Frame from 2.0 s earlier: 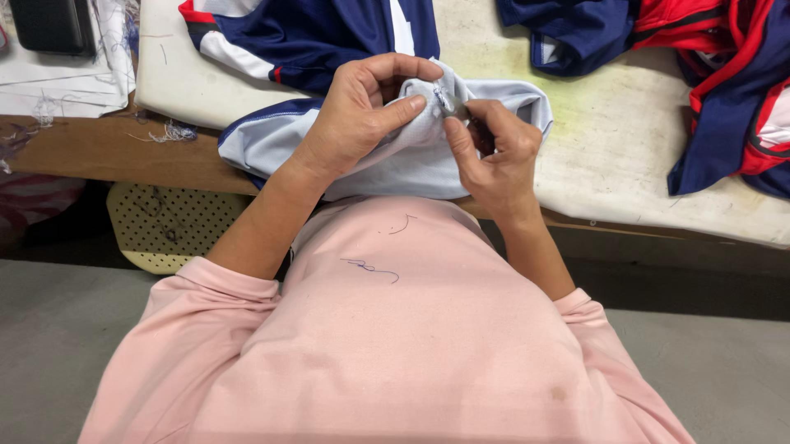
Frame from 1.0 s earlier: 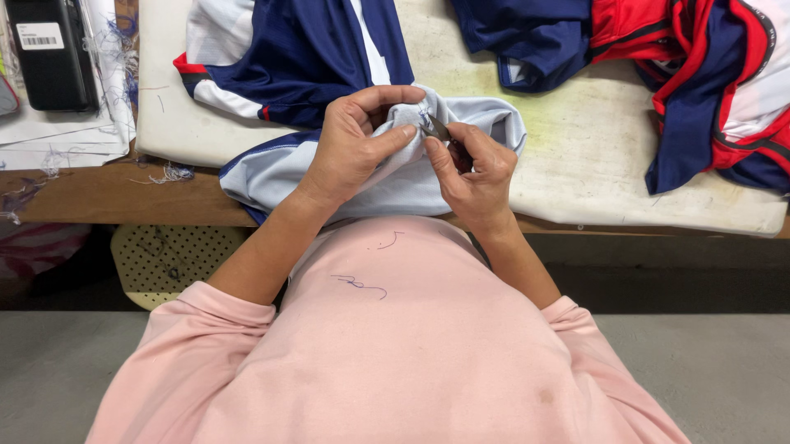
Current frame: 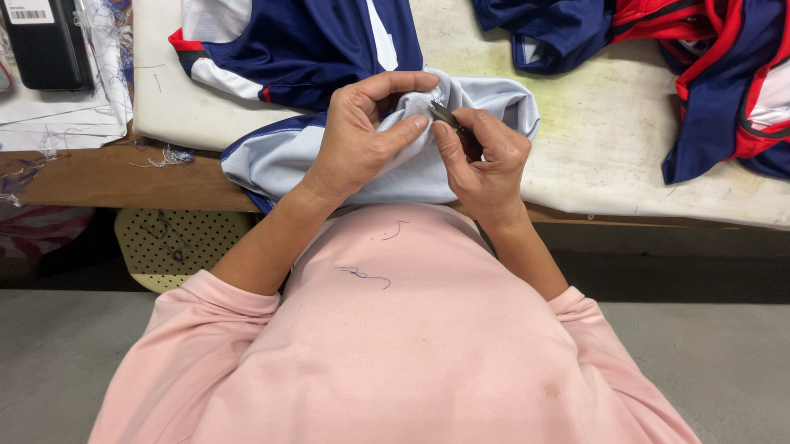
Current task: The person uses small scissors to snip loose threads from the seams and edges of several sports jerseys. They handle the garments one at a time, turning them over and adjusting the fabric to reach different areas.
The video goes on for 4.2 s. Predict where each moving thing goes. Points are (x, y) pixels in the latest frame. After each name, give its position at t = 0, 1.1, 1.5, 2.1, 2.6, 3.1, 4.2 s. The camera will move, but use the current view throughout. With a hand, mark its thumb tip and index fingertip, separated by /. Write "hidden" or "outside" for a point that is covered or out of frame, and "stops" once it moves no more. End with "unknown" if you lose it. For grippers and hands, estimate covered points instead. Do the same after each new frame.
small dark thread snips: (457, 127) (468, 90) (471, 125) (456, 115) (446, 117) (441, 117) (443, 112)
left hand: (426, 120)/(435, 83) (412, 122)/(424, 89) (410, 106)/(417, 79) (412, 105)/(416, 76) (413, 108)/(415, 74) (414, 107)/(415, 73) (407, 103)/(411, 68)
right hand: (434, 123)/(444, 124) (438, 94)/(444, 103) (446, 110)/(452, 111) (437, 111)/(448, 113) (435, 112)/(444, 119) (432, 111)/(437, 119) (437, 105)/(433, 117)

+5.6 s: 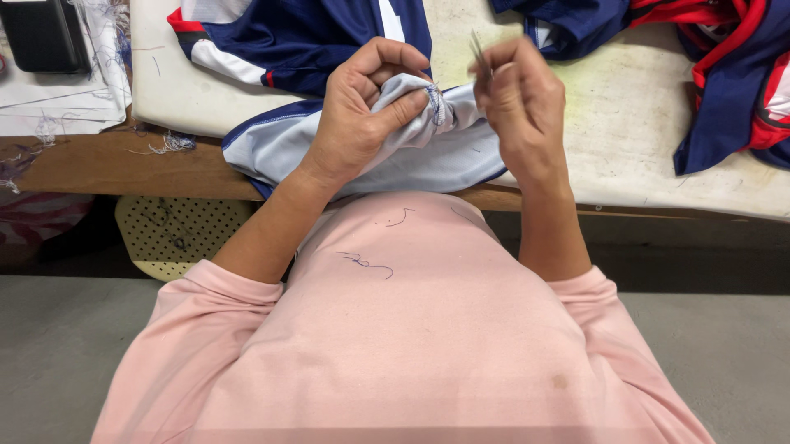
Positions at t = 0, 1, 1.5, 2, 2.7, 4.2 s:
navy, white and red jersey with pale blue lining: (346, 49) (340, 49) (342, 53) (344, 52) (363, 66) (355, 61)
small dark thread snips: (484, 67) (488, 91) (470, 88) (460, 109) (487, 76) (472, 83)
left hand: (425, 97)/(423, 65) (420, 86)/(423, 73) (421, 101)/(415, 87) (419, 101)/(412, 88) (398, 135)/(437, 141) (411, 132)/(429, 125)
right hand: (498, 72)/(477, 83) (467, 92)/(473, 91) (438, 106)/(444, 107) (436, 113)/(442, 111) (465, 93)/(468, 103) (435, 97)/(442, 98)

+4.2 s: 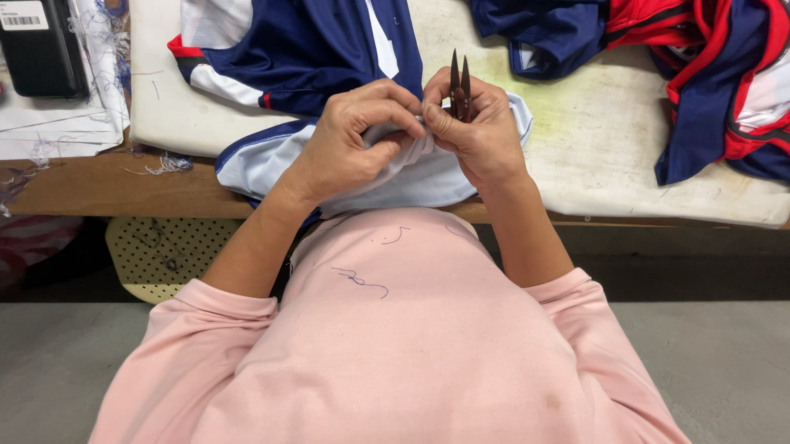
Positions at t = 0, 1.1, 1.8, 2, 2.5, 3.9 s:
navy, white and red jersey with pale blue lining: (346, 74) (383, 113) (409, 75) (393, 86) (402, 72) (382, 66)
small dark thread snips: (460, 94) (496, 125) (671, 103) (573, 116) (586, 118) (356, 96)
left hand: (402, 142)/(419, 135) (396, 128)/(415, 102) (176, 51)/(188, 50) (222, 90)/(216, 62) (320, 90)/(319, 77) (342, 99)/(339, 97)
right hand: (425, 108)/(432, 109) (458, 116)/(461, 127) (647, 97)/(660, 92) (553, 117)/(583, 96) (566, 127)/(585, 114) (351, 101)/(370, 104)

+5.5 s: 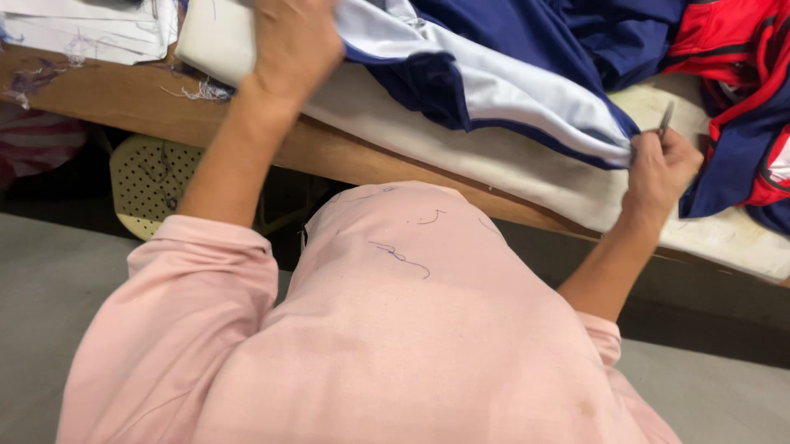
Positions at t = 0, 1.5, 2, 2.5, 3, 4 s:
navy, white and red jersey with pale blue lining: (475, 62) (455, 60) (456, 63) (451, 58) stops
small dark thread snips: (663, 128) (644, 119) (453, 122) (457, 135) (477, 123) (475, 124)
right hand: (641, 140)/(633, 146) (619, 112)/(622, 112) (423, 121)/(425, 120) (432, 136)/(454, 118) (446, 114)/(452, 116) (453, 121)/(469, 118)

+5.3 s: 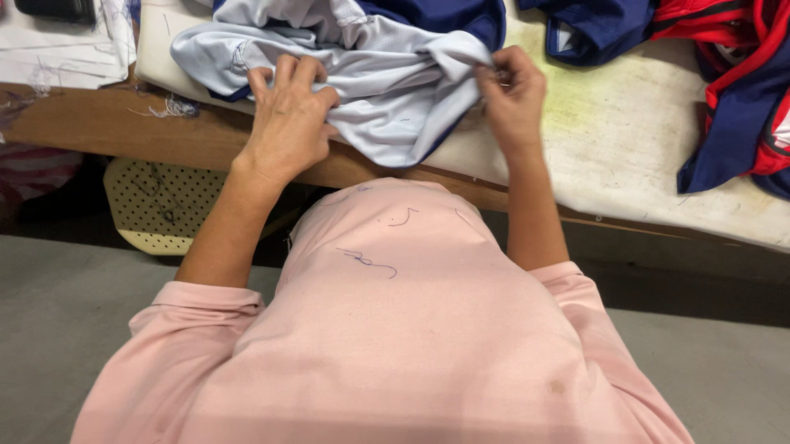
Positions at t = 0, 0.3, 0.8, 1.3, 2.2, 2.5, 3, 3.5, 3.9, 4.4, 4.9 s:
navy, white and red jersey with pale blue lining: (364, 62) (386, 55) (387, 61) (372, 52) outside (352, 46) (382, 29) (383, 48) (395, 45) (431, 68) (434, 67)
small dark thread snips: (502, 78) (594, 65) (607, 82) (527, 71) (536, 126) (538, 144) (610, 49) (591, 69) (594, 81) (590, 79) (513, 106)
left hand: (341, 117)/(343, 102) (409, 148)/(433, 107) (379, 126)/(389, 113) (369, 139)/(381, 131) unknown
right hand: (474, 66)/(480, 68) (588, 52)/(579, 69) (576, 55)/(597, 51) (494, 63)/(499, 79) outside (532, 145)/(518, 133) (580, 54)/(583, 53) (553, 74)/(564, 58) (560, 84)/(574, 72) (584, 92)/(579, 55) (500, 104)/(502, 91)

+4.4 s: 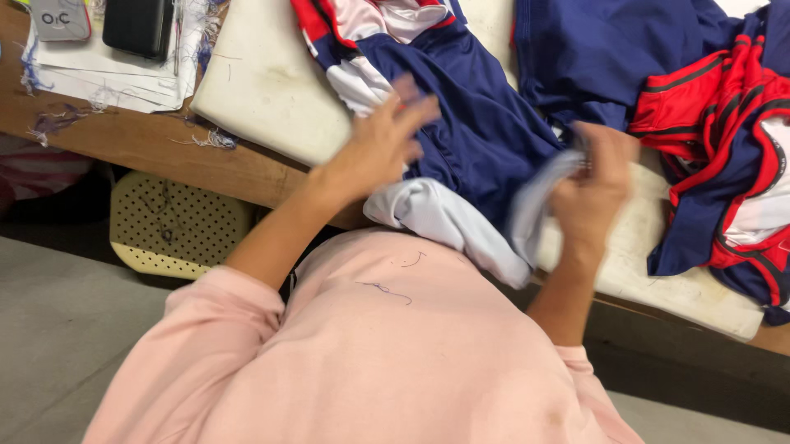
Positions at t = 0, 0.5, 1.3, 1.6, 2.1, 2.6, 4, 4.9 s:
navy, white and red jersey with pale blue lining: (451, 130) (454, 130) (433, 147) (446, 156) (441, 162) (449, 157) (436, 152) (444, 137)
small dark thread snips: (585, 160) (517, 172) (504, 123) (496, 127) (490, 131) (525, 124) (545, 117) (463, 199)
left hand: (408, 158)/(434, 126) (377, 83)/(377, 59) (354, 70)/(354, 79) (370, 122)/(371, 113) (417, 137)/(410, 137) (352, 128)/(333, 105) (327, 153)/(345, 115) (307, 170)/(316, 107)
right hand: (579, 170)/(578, 140) (506, 168)/(509, 157) (480, 132)/(475, 131) (471, 139)/(472, 141) (471, 142)/(470, 144) (505, 130)/(504, 138) (515, 119)/(516, 122) (445, 197)/(453, 195)

